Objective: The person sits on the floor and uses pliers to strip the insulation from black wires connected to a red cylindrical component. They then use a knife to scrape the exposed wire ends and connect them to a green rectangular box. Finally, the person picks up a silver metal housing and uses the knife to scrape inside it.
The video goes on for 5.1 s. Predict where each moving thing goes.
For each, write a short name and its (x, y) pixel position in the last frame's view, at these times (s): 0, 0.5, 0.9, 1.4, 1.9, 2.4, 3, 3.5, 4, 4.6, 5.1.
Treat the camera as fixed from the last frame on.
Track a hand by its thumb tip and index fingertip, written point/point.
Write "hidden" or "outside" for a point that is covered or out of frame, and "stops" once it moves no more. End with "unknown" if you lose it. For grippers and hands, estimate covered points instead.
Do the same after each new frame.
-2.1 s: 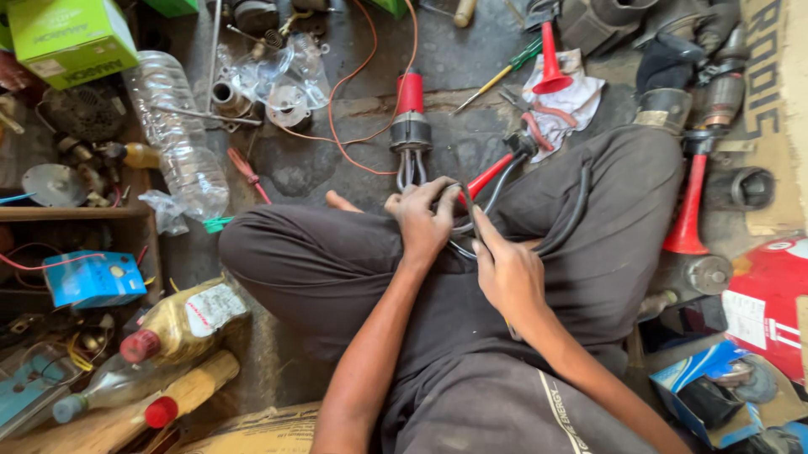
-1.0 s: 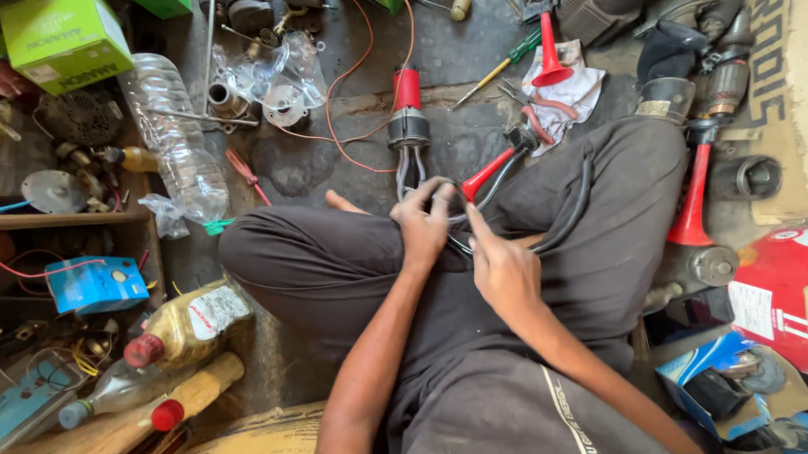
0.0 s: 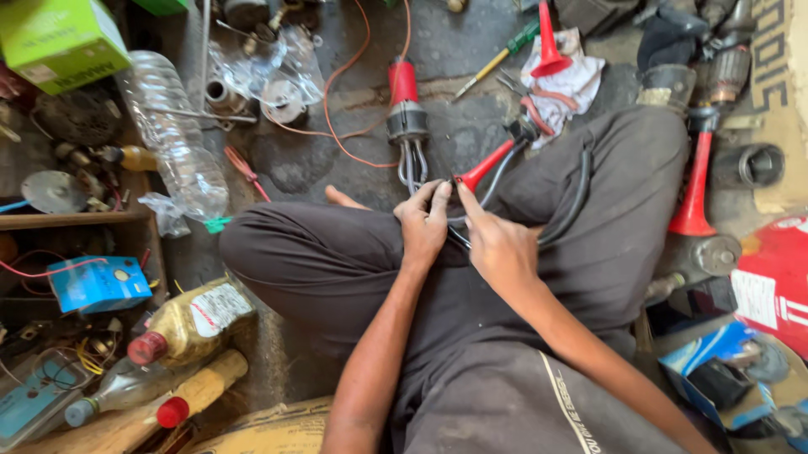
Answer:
hacksaw blade knife with yellow end: (470, 214) (515, 144) (471, 164) (475, 179) (475, 180) (615, 103) (550, 140) (522, 194) (554, 200) (583, 163) (515, 210)
short black rubber hose: (442, 208) (441, 208) (457, 222) (439, 224) (433, 215) (429, 215) (431, 223) (437, 209) (427, 200) (363, 222) (363, 222)
long black rubber hose: (568, 221) (568, 221) (568, 221) (568, 221) (568, 221) (568, 221) (568, 221) (568, 221) (568, 221) (568, 221) (469, 260)
left hand: (444, 183)/(444, 180) (460, 200)/(460, 187) (485, 230)/(468, 220) (479, 238)/(460, 238) (460, 218)/(439, 225) (437, 223)/(445, 226) (432, 202)/(438, 230) (459, 203)/(469, 191) (447, 196)/(450, 181) (342, 174)/(317, 161) (441, 217)/(454, 204)
right hand: (470, 218)/(463, 180) (496, 189)/(500, 176) (477, 204)/(480, 213) (463, 207)/(468, 223) (466, 197)/(468, 215) (564, 146)/(578, 94) (564, 178)/(544, 170) (519, 208)/(517, 194) (546, 197)/(552, 174) (567, 186)/(588, 182) (498, 245)/(497, 220)

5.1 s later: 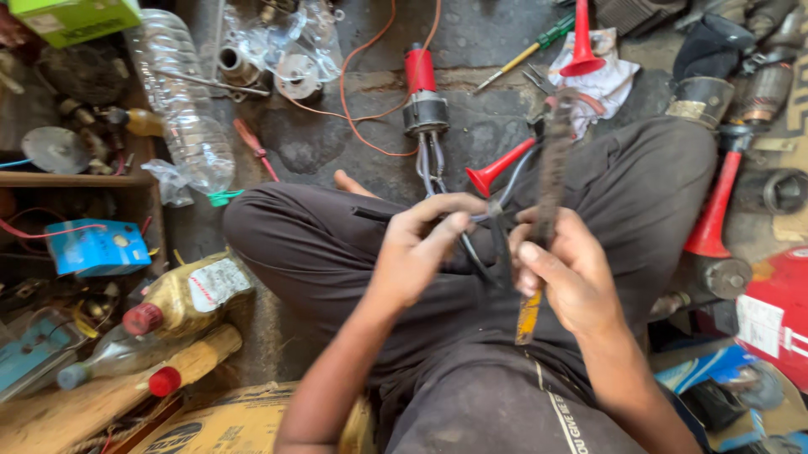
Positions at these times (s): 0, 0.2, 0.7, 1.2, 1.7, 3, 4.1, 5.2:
hacksaw blade knife with yellow end: (545, 217) (498, 219) (506, 176) (464, 232) (448, 232) (434, 223) (453, 227) (436, 211)
long black rubber hose: (492, 262) (478, 270) (442, 257) (410, 258) (419, 266) (418, 266) (425, 263) (427, 265)
left hand: (468, 215)/(481, 202) (471, 254)/(482, 231) (431, 262)/(435, 239) (416, 199)/(414, 186) (409, 188)/(408, 178) (409, 191)/(407, 181) (415, 190)/(410, 177) (419, 189)/(412, 180)
right hand: (524, 251)/(525, 225) (485, 255)/(491, 234) (483, 223)/(494, 181) (461, 241)/(467, 199) (439, 235)/(437, 189) (434, 223)/(425, 184) (450, 223)/(449, 189) (439, 215)/(435, 186)

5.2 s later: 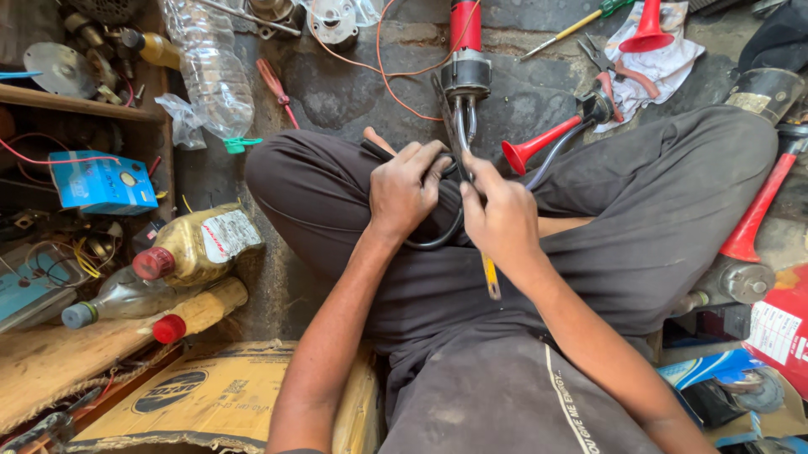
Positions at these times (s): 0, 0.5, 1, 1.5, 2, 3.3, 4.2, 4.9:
hacksaw blade knife with yellow end: (465, 183) (466, 193) (460, 169) (470, 194) (470, 208) (471, 189) (470, 209) (470, 188)
left hand: (448, 158)/(442, 146) (443, 152)/(439, 142) (443, 157)/(438, 144) (444, 158)/(440, 148) (434, 145)/(427, 136) (444, 156)/(440, 144) (438, 140)/(432, 132) (438, 143)/(435, 133)
right hand: (467, 187)/(467, 156) (464, 189)/(465, 158) (461, 169)/(457, 140) (469, 196)/(469, 166) (461, 211)/(459, 179) (467, 186)/(465, 157) (467, 208)/(465, 176) (467, 195)/(467, 165)

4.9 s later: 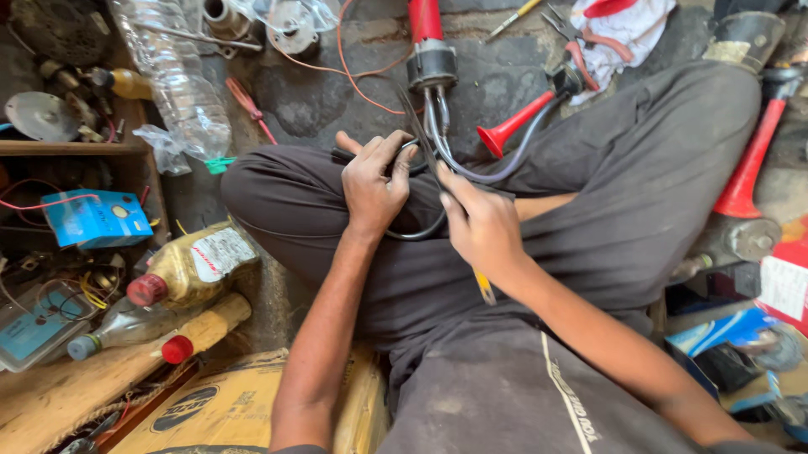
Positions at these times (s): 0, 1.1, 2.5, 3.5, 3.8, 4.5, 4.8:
hacksaw blade knife with yellow end: (444, 192) (447, 210) (431, 179) (493, 102) (519, 178) (529, 152) (517, 194)
long black rubber hose: (423, 233) (422, 239) (424, 244) (436, 244) (440, 240) (450, 240) (464, 220)
left hand: (409, 151)/(404, 141) (406, 148)/(400, 139) (401, 147)/(398, 139) (398, 163)/(402, 151) (419, 172)/(422, 163) (446, 202)/(446, 182) (467, 223)/(471, 217)
right hand: (443, 199)/(438, 170) (440, 207)/(435, 177) (424, 175)/(419, 139) (492, 123)/(494, 87) (469, 201)/(477, 152) (472, 196)/(462, 184) (479, 214)/(474, 192)

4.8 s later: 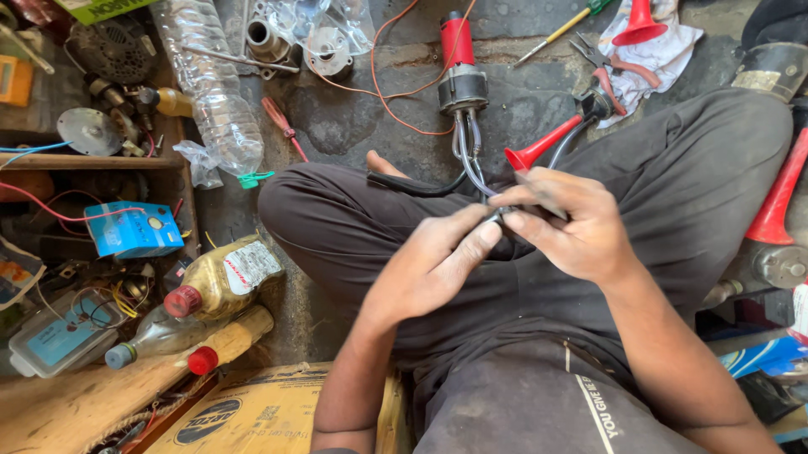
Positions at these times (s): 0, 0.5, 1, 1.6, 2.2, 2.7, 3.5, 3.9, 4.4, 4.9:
hacksaw blade knife with yellow end: (543, 199) (480, 199) (584, 161) outside outside (623, 125) (539, 121) (533, 131) (532, 140) (527, 146)
long black rubber hose: (490, 224) (416, 245) (444, 247) (439, 244) (422, 241) (458, 208) (468, 200) (464, 203) (468, 206) (471, 207)
green rectangular battery: hidden hidden hidden outside outside (534, 69) stops
left hand: (493, 227)/(496, 222) (384, 197)/(368, 194) (390, 157)/(402, 145) (375, 161)/(392, 160) (391, 162)/(395, 141) (511, 100)/(508, 88) (516, 92)/(509, 84) (516, 89)/(511, 65) stops
right hand: (505, 219)/(500, 198) (496, 217)/(491, 198) (583, 163)/(574, 157) outside outside (594, 128)/(632, 113) (537, 135)/(548, 89) (532, 135)/(538, 98) (525, 145)/(533, 106) (523, 149)/(525, 110)

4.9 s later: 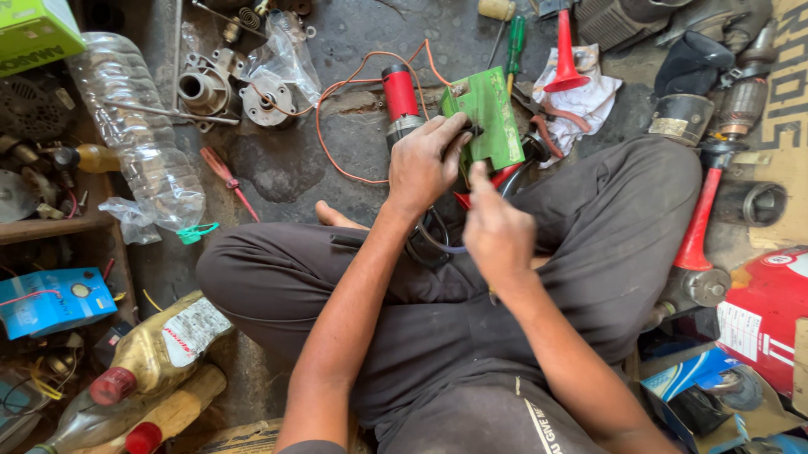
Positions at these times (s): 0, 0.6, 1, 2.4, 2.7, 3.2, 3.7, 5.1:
hacksaw blade knife with yellow end: (480, 195) (481, 156) (483, 191) (484, 152) (537, 180) (488, 172) stops
right hand: (476, 197)/(476, 162) (482, 161)/(482, 125) (485, 190)/(489, 156) (484, 168)/(485, 134) (530, 190)/(552, 153) (486, 179)/(492, 143) stops

